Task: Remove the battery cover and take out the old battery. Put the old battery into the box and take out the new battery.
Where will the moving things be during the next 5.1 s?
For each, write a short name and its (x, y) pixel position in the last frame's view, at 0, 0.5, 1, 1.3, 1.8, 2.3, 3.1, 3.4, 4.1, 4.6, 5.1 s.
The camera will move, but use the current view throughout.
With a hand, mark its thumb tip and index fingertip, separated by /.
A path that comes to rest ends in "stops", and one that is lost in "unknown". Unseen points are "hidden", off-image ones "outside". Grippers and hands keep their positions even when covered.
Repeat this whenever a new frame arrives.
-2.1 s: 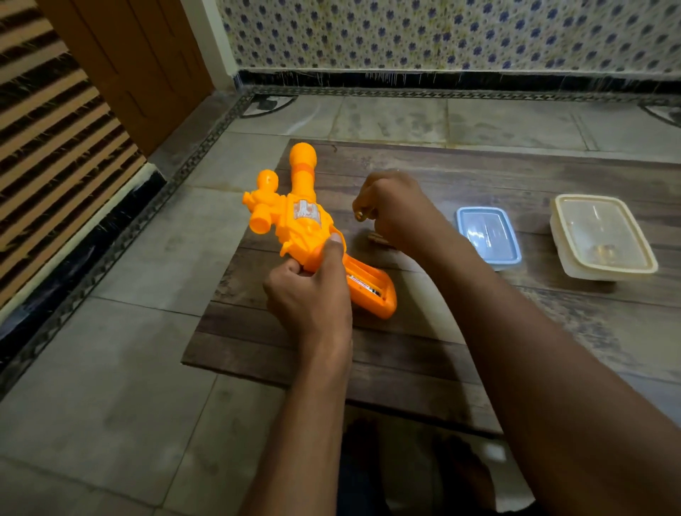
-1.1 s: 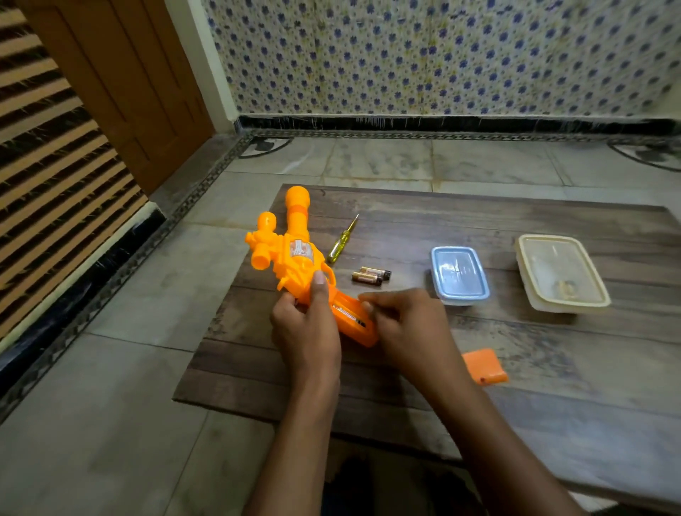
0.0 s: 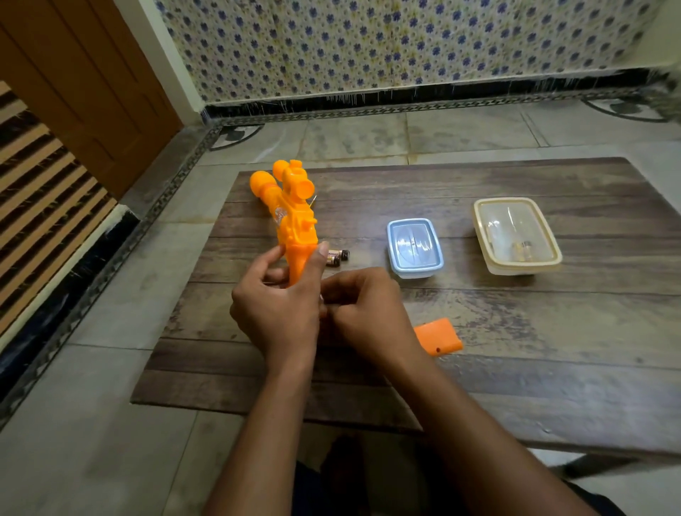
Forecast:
orange toy gun: (297, 230) (247, 265) (246, 276) stops
small white plastic box: (414, 255) (414, 255) (414, 255) (414, 255) (414, 255) (414, 255) (381, 233) (381, 223) (368, 230) (365, 230) (356, 240)
small blue lid: (414, 246) (414, 246) (414, 246) (414, 246) (414, 246) (414, 246) (389, 220) (389, 210) (377, 222) (374, 220) (411, 202)
left hand: (323, 238)/(289, 242) (267, 276)/(275, 304) (259, 294)/(261, 300) (262, 298)/(258, 321) (315, 264)/(314, 266) (355, 243)/(360, 242) (386, 224)/(390, 214) (382, 217)/(388, 208) (362, 213)/(373, 214) (361, 210)/(368, 216) (339, 223)/(363, 237)
right hand: (326, 309)/(310, 298) (331, 273)/(331, 278) (338, 276)/(332, 276) (341, 277)/(333, 272) (382, 271)/(371, 256) (390, 263)/(396, 239) (410, 240)/(401, 216) (410, 229)/(402, 210) (400, 259)/(387, 220) (407, 252)/(389, 216) (456, 217)/(447, 197)

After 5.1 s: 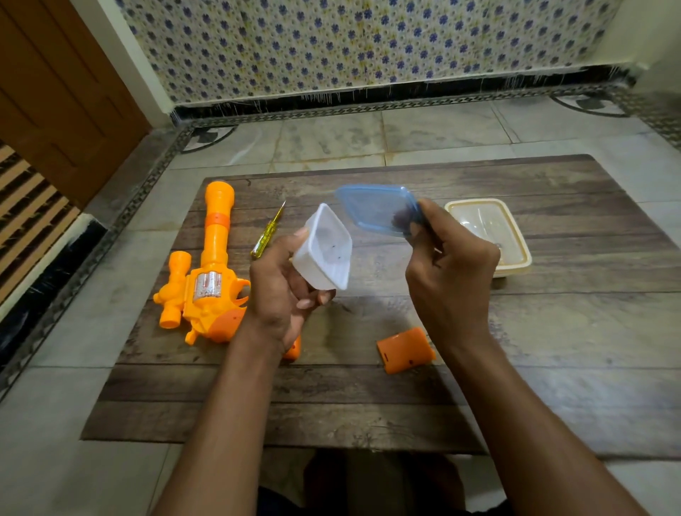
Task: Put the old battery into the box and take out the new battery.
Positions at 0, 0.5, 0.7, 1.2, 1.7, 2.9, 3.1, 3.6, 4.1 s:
small white plastic box: (323, 250) (317, 242) (319, 242) (326, 238) (349, 231) (374, 263) (377, 265) (377, 264) (390, 261)
small blue lid: (379, 209) (367, 222) (365, 213) (356, 211) stops
left hand: (304, 234)/(331, 247) (292, 228)/(327, 237) (294, 227)/(326, 234) (304, 226)/(333, 233) (329, 236)/(352, 231) (349, 287)/(336, 258) (352, 286)/(338, 259) (342, 259)/(340, 244) (366, 267)/(379, 253)
right hand: (425, 223)/(415, 203) (402, 243)/(385, 218) (383, 236)/(371, 225) (377, 227)/(367, 211) (384, 248)/(378, 254) (389, 271)/(399, 260) (397, 270)/(408, 260) (399, 273)/(406, 260) (409, 271)/(413, 261)

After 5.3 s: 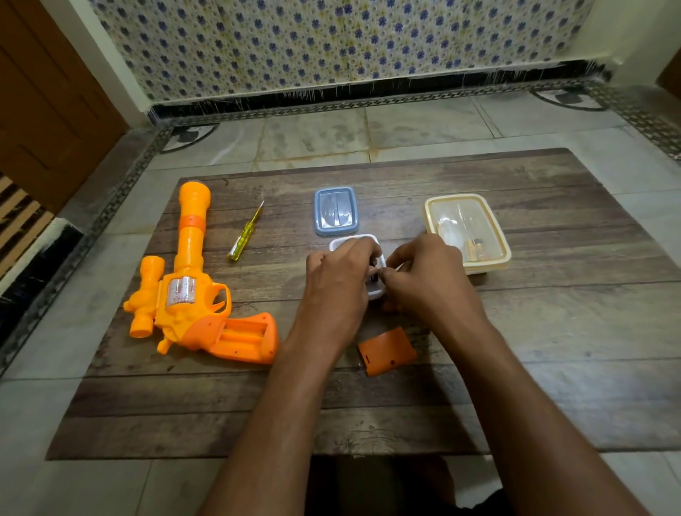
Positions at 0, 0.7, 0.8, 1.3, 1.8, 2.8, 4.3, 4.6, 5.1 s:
copper and black AA battery: hidden (370, 279) (369, 279) hidden hidden (316, 282) hidden hidden hidden
copper and black AA battery: hidden hidden hidden (368, 264) (370, 272) (313, 271) hidden hidden hidden
small white plastic box: (360, 264) (367, 267) (368, 267) (365, 269) (360, 266) (312, 274) (324, 273) stops
small blue lid: (336, 211) (336, 211) (336, 211) (336, 211) (336, 211) (336, 211) (325, 267) stops
left hand: (368, 273)/(378, 260) (353, 269)/(378, 258) (348, 274)/(375, 244) (357, 272)/(372, 246) (360, 272)/(375, 255) (287, 264)/(287, 251) (296, 250)/(290, 247) (295, 247)/(299, 253) (294, 245)/(299, 259)
right hand: (385, 268)/(384, 266) (393, 272)/(389, 276) (393, 271)/(389, 277) (389, 269)/(387, 269) (388, 268)/(385, 272) (347, 231)/(352, 211) (331, 258)/(348, 245) (344, 257)/(348, 241) (339, 249)/(344, 243)

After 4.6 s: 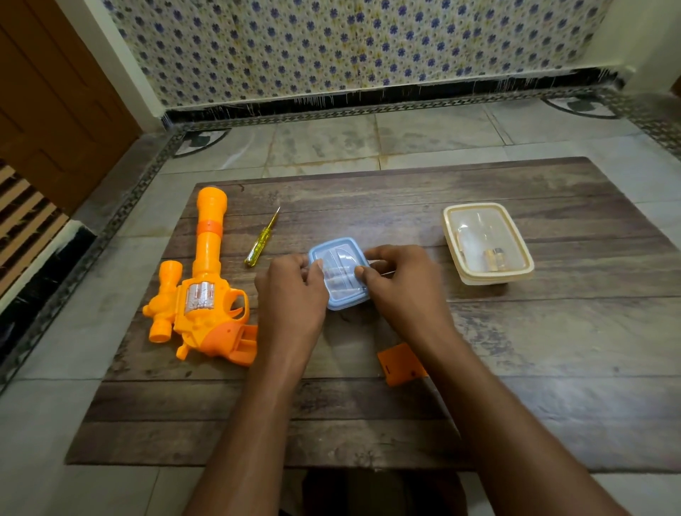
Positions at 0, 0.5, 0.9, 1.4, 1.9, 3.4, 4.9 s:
small white plastic box: (342, 279) (341, 279) (339, 268) (367, 275) (356, 284) (406, 243) (406, 243)
small blue lid: (342, 272) (340, 271) (337, 259) (366, 268) (355, 278) (405, 235) (405, 235)
large white plastic box: (486, 250) (486, 250) (486, 250) (486, 250) (486, 250) (486, 250) (339, 239)
clear lid with cream rim: (487, 239) (487, 239) (487, 239) (487, 239) (487, 239) (487, 239) (348, 221)
left hand: (313, 255)/(316, 260) (312, 253)/(316, 266) (306, 239)/(317, 274) (339, 235)/(350, 266) (326, 227)/(344, 266) (369, 257)/(363, 241) (310, 222)/(328, 218)
right hand: (362, 264)/(365, 248) (357, 256)/(361, 251) (358, 247)/(356, 244) (393, 213)/(382, 260) (370, 217)/(373, 266) (429, 251)/(437, 233) (368, 250)/(366, 222)

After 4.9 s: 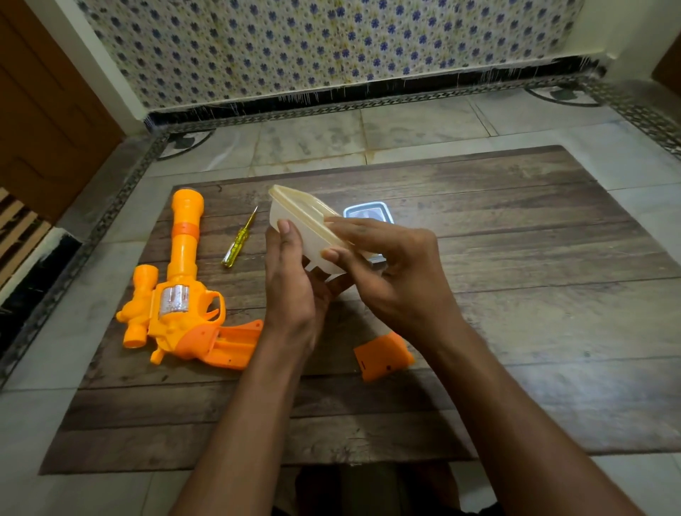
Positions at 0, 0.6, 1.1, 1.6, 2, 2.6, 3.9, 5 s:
large white plastic box: (309, 236) (301, 241) (297, 241) (311, 251) (318, 248) (329, 250) (389, 229) (464, 285)
clear lid with cream rim: (317, 218) (307, 224) (297, 220) (336, 203) (413, 181) (425, 215) stops
gold and silver AA battery: hidden hidden hidden (304, 246) (321, 241) (331, 241) hidden (498, 216)
bunch of AA batteries: hidden hidden hidden (309, 269) (323, 268) (331, 271) (477, 264) (515, 262)
left hand: (279, 220)/(301, 216) (263, 226)/(295, 221) (259, 220)/(307, 221) (272, 226)/(316, 233) (281, 225)/(328, 231) (292, 223)/(338, 236) (357, 206)/(380, 207) (445, 263)/(448, 304)
right hand: (335, 246)/(333, 218) (321, 246)/(323, 224) (359, 255)/(327, 225) (398, 219)/(383, 205) (470, 203)/(452, 190) (451, 252)/(432, 235) (466, 232)/(465, 219) (502, 212)/(492, 215)

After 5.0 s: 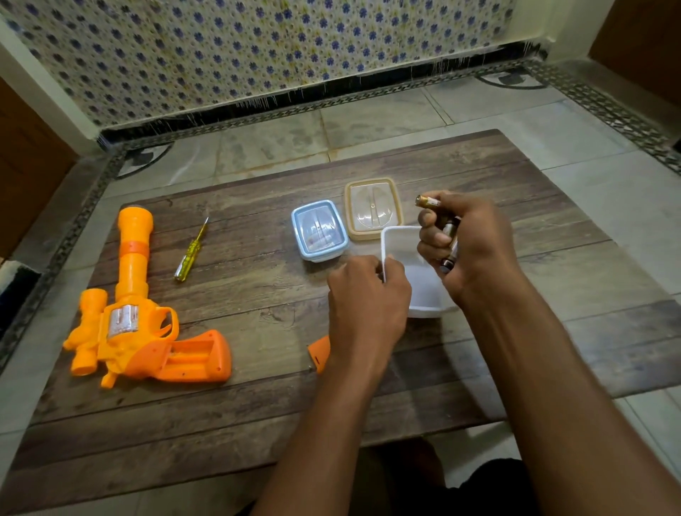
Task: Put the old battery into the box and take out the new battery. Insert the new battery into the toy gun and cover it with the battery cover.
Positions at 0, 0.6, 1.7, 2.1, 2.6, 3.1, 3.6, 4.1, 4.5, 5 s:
orange toy gun: (127, 329) (127, 329) (119, 328) (128, 315) (150, 310) (146, 312) (137, 310) (141, 309) (135, 308) (128, 308)
large white plastic box: (418, 271) (442, 265) stops
gold and silver AA battery: (430, 202) (353, 217) (231, 307) (196, 311) (190, 319) (185, 327) (205, 318) (210, 318) (205, 315) (181, 321)
bunch of AA batteries: (450, 245) (384, 263) hidden hidden (239, 301) (268, 304) (294, 307) (302, 303) (300, 303) (288, 304)
left hand: (387, 252)/(392, 292) (295, 253)/(305, 286) (155, 318)/(69, 346) (162, 297)/(113, 312) (177, 293)/(168, 301) (171, 292)/(164, 300) (160, 291)/(156, 299) (164, 289)/(158, 300) (158, 289)/(150, 292) (144, 291)/(137, 289)
right hand: (434, 198)/(424, 202) (363, 190)/(342, 220) (234, 287)/(243, 307) (198, 294)/(212, 303) (189, 314)/(212, 317) (186, 324)/(204, 318) (269, 273)/(250, 278) (270, 274)/(256, 267) (279, 295)/(260, 272) (270, 289)/(243, 278)

